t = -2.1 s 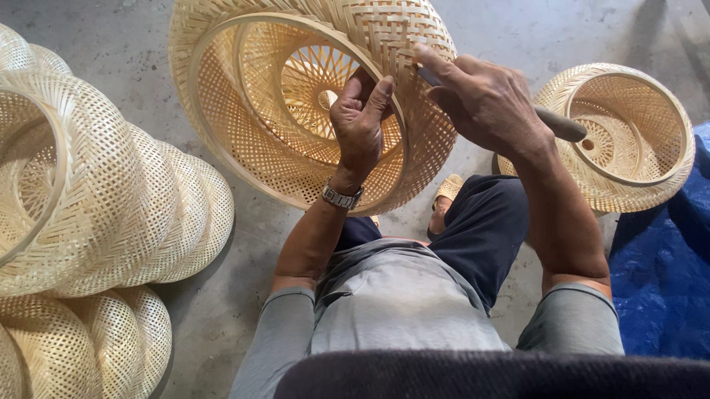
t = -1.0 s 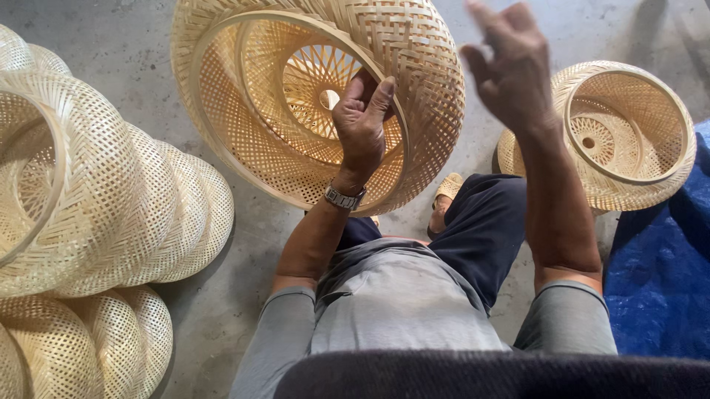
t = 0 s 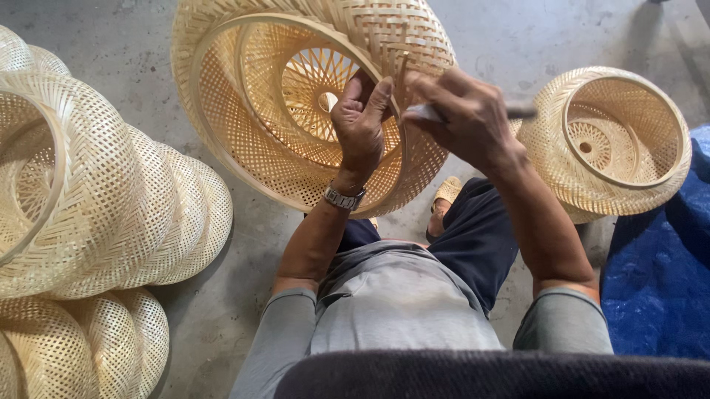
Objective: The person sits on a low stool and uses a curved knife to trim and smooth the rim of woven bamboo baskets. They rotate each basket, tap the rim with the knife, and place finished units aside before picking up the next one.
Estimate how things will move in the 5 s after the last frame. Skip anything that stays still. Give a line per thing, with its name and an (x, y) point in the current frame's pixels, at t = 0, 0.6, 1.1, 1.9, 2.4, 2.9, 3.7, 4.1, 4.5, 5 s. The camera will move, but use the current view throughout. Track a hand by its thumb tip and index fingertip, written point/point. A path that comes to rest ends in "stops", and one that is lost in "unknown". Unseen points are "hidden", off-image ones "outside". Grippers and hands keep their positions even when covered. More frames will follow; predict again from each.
woven bamboo basket: (314, 96) (312, 96) (314, 96) (317, 95) (315, 97) (311, 99) (315, 98) (325, 95) (357, 96) (331, 71)
curved knife with wooden handle: (472, 112) (501, 97) (508, 100) (487, 74) (492, 86) (496, 97) (541, 94) (500, 115) (508, 115) (492, 149)
left hand: (386, 85)/(390, 70) (386, 86)/(390, 68) (390, 87)/(393, 70) (393, 90)/(398, 77) (390, 89)/(395, 76) (386, 90)/(389, 74) (388, 92)/(390, 74) (389, 95)/(397, 80) outside (352, 1)/outside
right hand: (407, 109)/(417, 69) (425, 82)/(424, 32) (423, 81)/(412, 53) (406, 89)/(416, 18) (406, 103)/(407, 67) (423, 87)/(428, 33) (473, 18)/(475, 1) (459, 78)/(463, 37) (481, 89)/(479, 57) (466, 127)/(467, 89)

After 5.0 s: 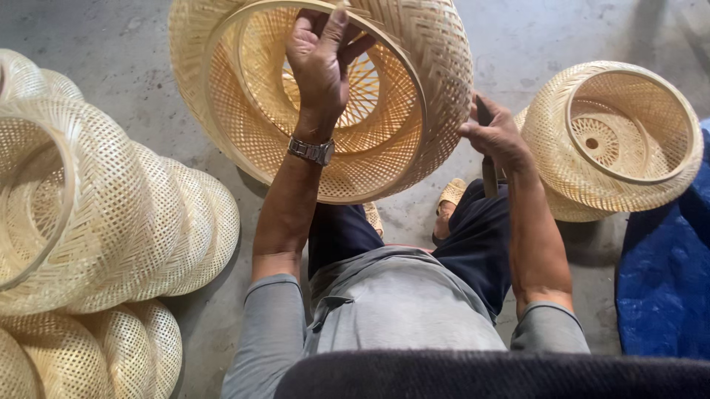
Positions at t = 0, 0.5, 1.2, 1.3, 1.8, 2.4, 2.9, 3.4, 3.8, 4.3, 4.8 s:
woven bamboo basket: (322, 80) (297, 97) (297, 93) (296, 94) (310, 107) (346, 98) (333, 98) (340, 102) (345, 96) (351, 93) (353, 96)
curved knife with wooden handle: (487, 150) (466, 166) (487, 121) (483, 117) (494, 117) (506, 116) (490, 150) (490, 164) (490, 122) hidden hidden
left hand: (337, 13)/(338, 6) (336, 44)/(336, 34) (327, 57)/(329, 49) (327, 58)/(328, 49) (313, 85)/(331, 79) (292, 30)/(298, 27) (332, 23)/(344, 30) (355, 36)/(371, 43) (379, 26)/(394, 31) (376, 12)/(389, 24) (438, 69)/(438, 66)
right hand: (459, 129)/(460, 91) (433, 148)/(432, 120) (439, 92)/(454, 49) (428, 88)/(447, 42) (419, 101)/(430, 27) (463, 98)/(473, 57) (455, 134)/(461, 100) (462, 142)/(474, 114) (447, 125)/(491, 69) (439, 119)/(489, 71) (431, 121)/(472, 78)

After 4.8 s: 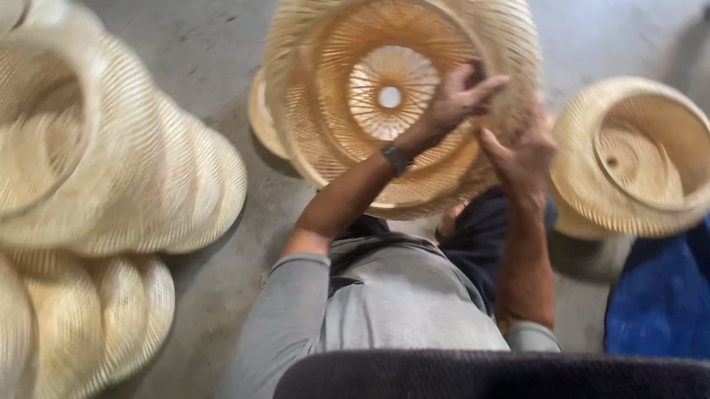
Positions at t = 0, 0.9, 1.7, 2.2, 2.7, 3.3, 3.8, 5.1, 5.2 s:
woven bamboo basket: (402, 94) (482, 97) (436, 85) (438, 102) (449, 113) (393, 110) (343, 121) (347, 126) (347, 126)
curved knife with wooden handle: hidden (463, 255) (467, 215) (544, 209) (557, 191) (512, 186) (468, 183) (501, 128) (501, 128)
left hand: (496, 80)/(495, 77) outside (374, 55)/(390, 54) (335, 114)/(352, 111) (349, 136)/(365, 132) (323, 128)/(340, 122) (289, 148)/(305, 139) (284, 153)/(299, 144) (284, 153)/(299, 143)
right hand: (478, 132)/(529, 94) (478, 220)/(468, 217) (512, 181)/(489, 178) (554, 175)/(547, 169) (557, 156)/(554, 147) (510, 164)/(513, 148) (465, 156)/(461, 141) (437, 128)/(425, 94) (436, 127)/(422, 94)

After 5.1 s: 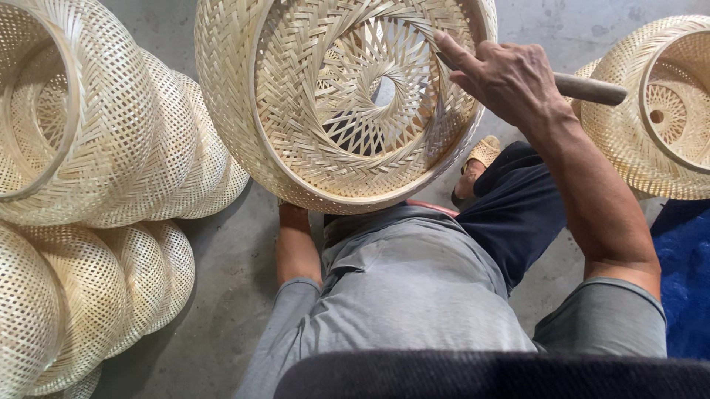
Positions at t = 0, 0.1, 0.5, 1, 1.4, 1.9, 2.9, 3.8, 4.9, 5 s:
woven bamboo basket: (346, 83) (346, 83) (346, 84) (339, 80) (326, 93) (336, 91) (333, 84) (334, 90) (323, 89) (322, 85)
curved knife with wooden handle: (532, 80) (533, 79) (529, 76) (509, 116) (499, 137) (461, 145) (470, 141) (432, 157) (462, 144) (479, 142)
left hand: (276, 122)/(293, 107) (276, 121)/(293, 107) (275, 120)/(292, 104) (273, 121)/(289, 104) (271, 123)/(287, 106) (255, 127)/(271, 109) (260, 124)/(276, 105) stops
right hand: (453, 81)/(439, 39) (452, 80)/(435, 39) (452, 66)/(430, 45) (553, 7)/(547, 9) (496, 86)/(483, 102) (468, 95)/(462, 117) (479, 96)/(477, 118) (378, 145)/(395, 100) (431, 109)/(455, 81) (461, 107)/(471, 103)

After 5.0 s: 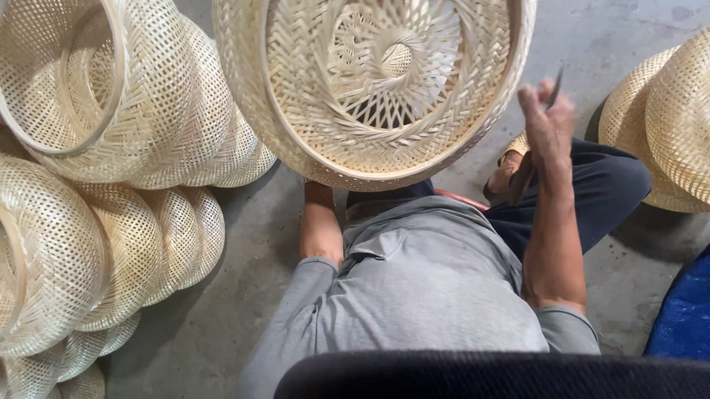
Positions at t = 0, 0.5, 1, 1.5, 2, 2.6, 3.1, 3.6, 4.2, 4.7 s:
woven bamboo basket: (375, 61) (393, 41) (478, 15) outside outside outside outside outside outside outside
curved knife with wooden handle: (536, 139) (517, 154) (514, 173) (501, 178) (480, 164) hidden hidden hidden hidden (475, 184)
left hand: (304, 94)/(321, 74) (312, 84)/(330, 65) (351, 40)/(372, 24) outside outside outside outside (701, 207)/outside outside (494, 76)/(495, 58)
right hand: (522, 98)/(533, 95) (508, 112)/(515, 88) (535, 131)/(523, 131) (544, 136)/(519, 141) (487, 117)/(477, 122) (533, 139)/(522, 127) (536, 142)/(526, 136) (532, 142)/(524, 153) (505, 143)/(507, 130) (477, 163)/(473, 157)

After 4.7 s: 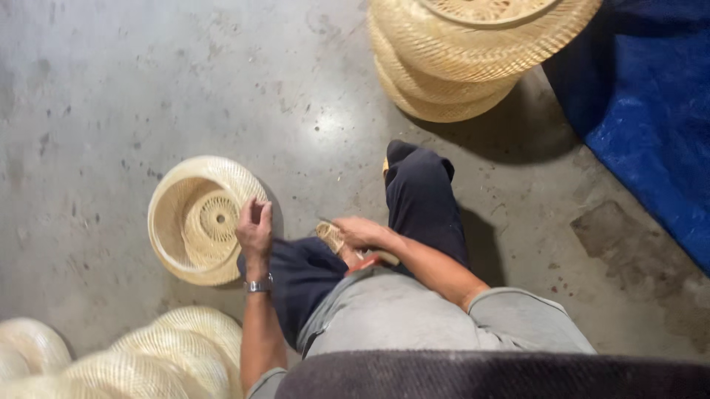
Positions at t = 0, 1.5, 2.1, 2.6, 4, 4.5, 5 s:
woven bamboo basket: (486, 20) outside outside (395, 36) stops
curved knife with wooden handle: (357, 241) outside (406, 107) (344, 193) (335, 194) (300, 162) (312, 198)
woven bamboo basket: (209, 219) (209, 219) (209, 219) (209, 219) (199, 210) (145, 231) (177, 252)
left hand: (268, 202)/(257, 192) (262, 297)/(258, 293) (274, 298)/(270, 295) (249, 260)/(238, 260) (236, 196)/(213, 202) (178, 229)/(165, 221) (294, 263)/(254, 261)
right hand: (339, 232)/(337, 228) outside outside (317, 191)/(319, 180) (313, 200)/(317, 192) (270, 164)/(274, 147) (284, 212)/(289, 175)

